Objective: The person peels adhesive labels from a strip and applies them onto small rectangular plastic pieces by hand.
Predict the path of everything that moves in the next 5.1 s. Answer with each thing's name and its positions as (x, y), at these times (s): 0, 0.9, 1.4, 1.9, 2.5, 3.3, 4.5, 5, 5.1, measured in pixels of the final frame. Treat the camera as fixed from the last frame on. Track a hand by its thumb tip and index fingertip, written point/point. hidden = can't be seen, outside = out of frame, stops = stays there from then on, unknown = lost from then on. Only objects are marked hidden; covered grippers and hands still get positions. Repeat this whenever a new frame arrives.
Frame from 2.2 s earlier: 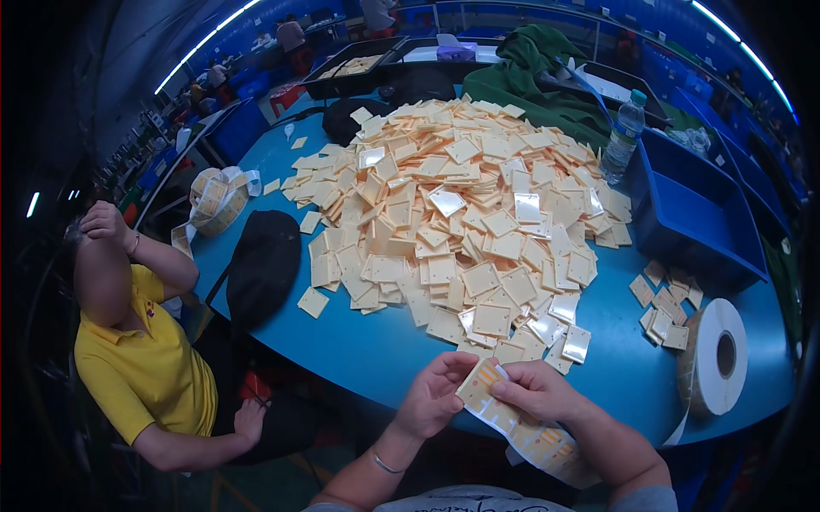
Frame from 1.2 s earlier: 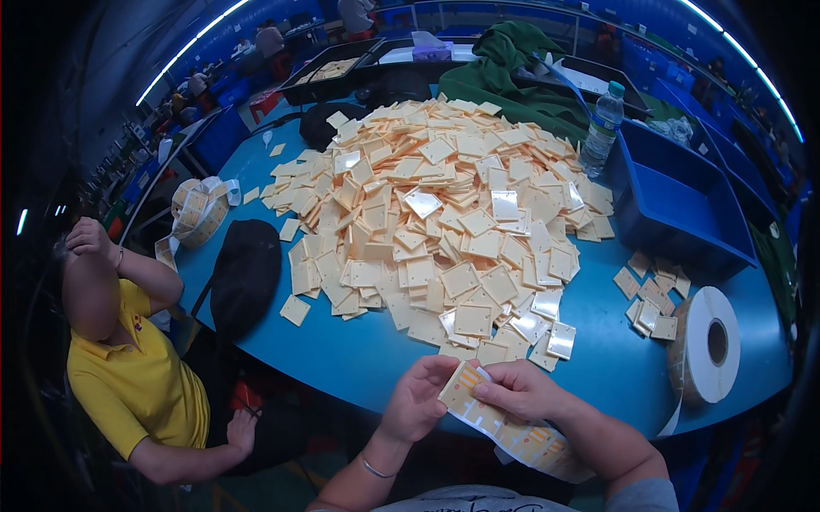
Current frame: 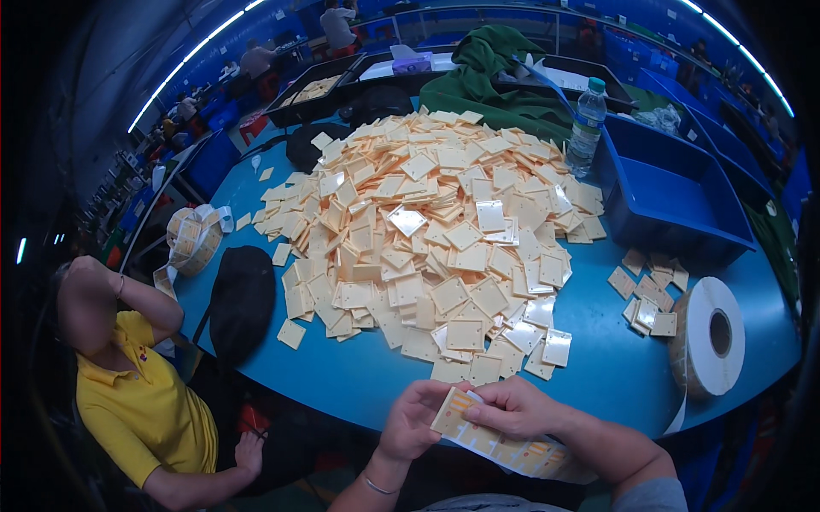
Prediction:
cream square plastic piece: (450, 412) (452, 408) (447, 403) (448, 401) (448, 398) (449, 397) (447, 399) (426, 403) (412, 400)
left hand: (438, 436)/(448, 386) (440, 434)/(451, 407) (443, 427)/(446, 403) (458, 419)/(447, 383) (458, 416)/(452, 375) (453, 401)/(450, 374) (451, 396)/(456, 379) (424, 398)/(428, 378) (411, 396)/(413, 374)
right hand: (472, 413)/(458, 412) (471, 409)/(475, 420) (469, 406)/(476, 416) (468, 404)/(468, 410) (468, 404)/(474, 414) (464, 402)/(475, 416) (460, 405)/(477, 412) (461, 426)/(483, 417) (463, 428)/(491, 416)

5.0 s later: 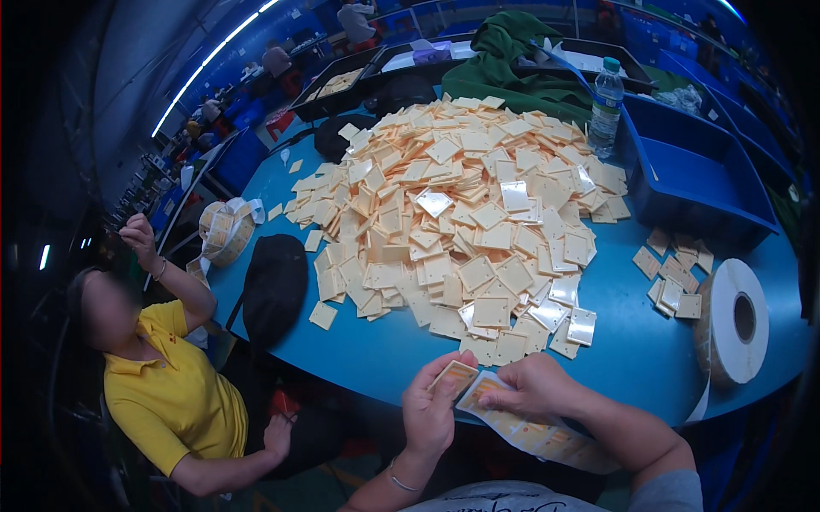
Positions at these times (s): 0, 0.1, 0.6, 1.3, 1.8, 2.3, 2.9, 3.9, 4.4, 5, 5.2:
strip of yellow adhesive labels: (529, 431) (534, 434) (527, 418) (536, 403) (526, 393) (524, 399) (530, 410) (531, 413) (534, 409) stops
left hand: (451, 374)/(455, 355) (437, 372)/(440, 351) (505, 390)/(507, 353) (541, 273)/(531, 239) (505, 368)/(506, 352) (496, 360)/(499, 351) (502, 364)/(503, 363) (499, 363)/(500, 364) (502, 363)/(502, 367) (495, 364)/(495, 362) (494, 365)/(496, 361)
right hand: (486, 404)/(509, 397) (488, 407)/(516, 396) (513, 397)/(506, 392) (521, 383)/(529, 387) (508, 358)/(510, 351) (508, 361)/(504, 351) (518, 361)/(507, 355) (517, 356)/(511, 364) (519, 348)/(521, 357) (507, 357)/(502, 361) (510, 355)/(504, 359)

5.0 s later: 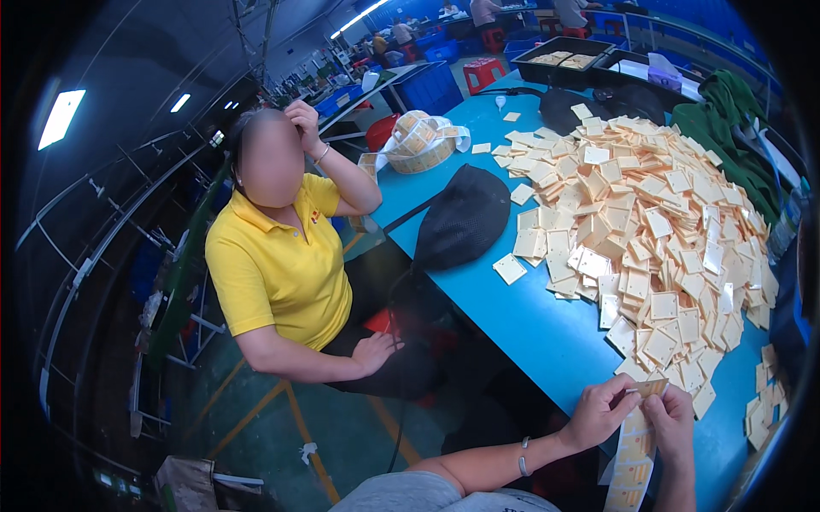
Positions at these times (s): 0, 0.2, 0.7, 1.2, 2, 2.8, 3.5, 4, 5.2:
strip of yellow adhesive labels: (634, 453) (638, 456) (643, 466) (643, 465) (645, 475) (662, 451) (644, 457) (636, 461) (640, 477)
cream square plastic piece: hidden hidden hidden (603, 311) (639, 404) (634, 399) (629, 394) (620, 400) (630, 394)
left hand: (636, 394)/(634, 392) (636, 395)/(636, 392) (603, 307)/(602, 284) (600, 318)/(599, 300) (628, 441)/(641, 412) (298, 461)/(276, 445) (622, 404)/(633, 387) (637, 400)/(639, 395) (624, 397)/(630, 391)
right hand: (650, 393)/(641, 395) (652, 393)/(643, 394) (646, 399)/(639, 405) (646, 399)/(638, 402) (650, 406)/(643, 408) (671, 392)/(666, 395) (653, 397)/(643, 399) stops

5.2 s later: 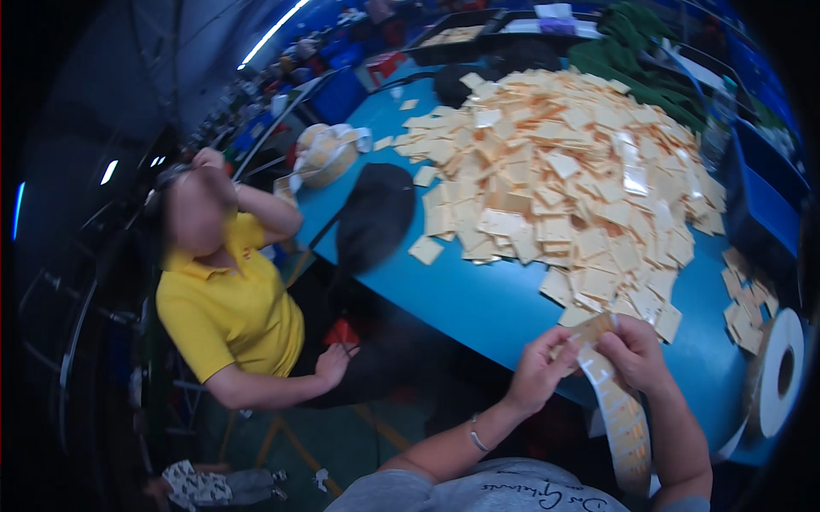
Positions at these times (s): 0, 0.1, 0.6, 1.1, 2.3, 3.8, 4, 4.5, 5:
strip of yellow adhesive labels: (621, 416) (629, 407) (625, 400) (632, 398) (629, 403) (619, 402) stops
cream square plastic piece: (580, 338) (557, 335) (598, 347) (605, 348) (580, 331) (577, 338) stops
left hand: (572, 342)/(580, 335) (553, 335)/(559, 317) (597, 370)/(611, 324) (595, 370)/(618, 330) (568, 348)/(583, 306) (564, 355)/(580, 319) (555, 355)/(570, 320) (554, 354)/(569, 321) (557, 356)/(575, 314)
right hand: (601, 338)/(593, 338) (606, 336)/(596, 337) (611, 346)/(597, 341) (620, 347)/(601, 345) (609, 343)/(597, 346) (595, 352)/(583, 358) (593, 351)/(580, 355) (592, 350)/(581, 358) (592, 352)/(582, 363)

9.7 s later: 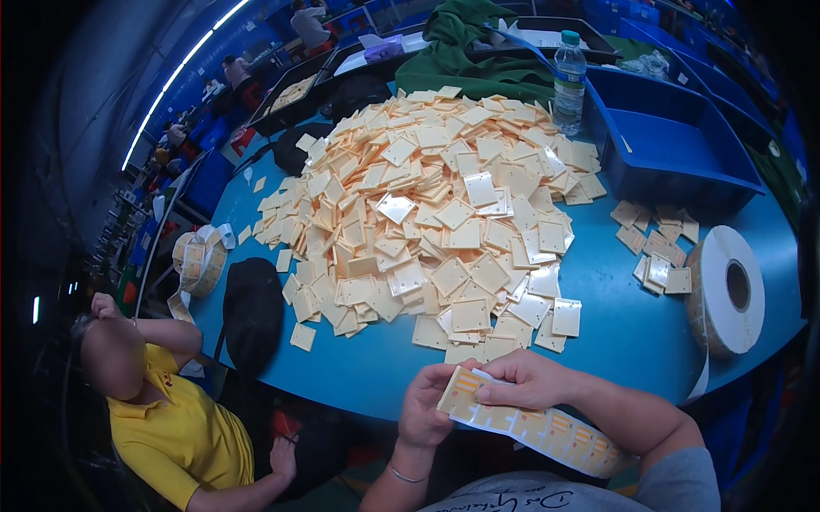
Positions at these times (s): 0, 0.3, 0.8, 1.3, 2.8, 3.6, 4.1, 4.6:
cream square plastic piece: (457, 393) (458, 392) (458, 393) (459, 394) (460, 390) (454, 393) (450, 394) (417, 400)
right hand: (483, 394)/(473, 398) (481, 394)/(472, 395) (480, 395)/(471, 398) (480, 396)/(475, 398) (479, 391)/(486, 398) (468, 399)/(504, 394) (468, 401)/(509, 389) (477, 400)/(509, 386)

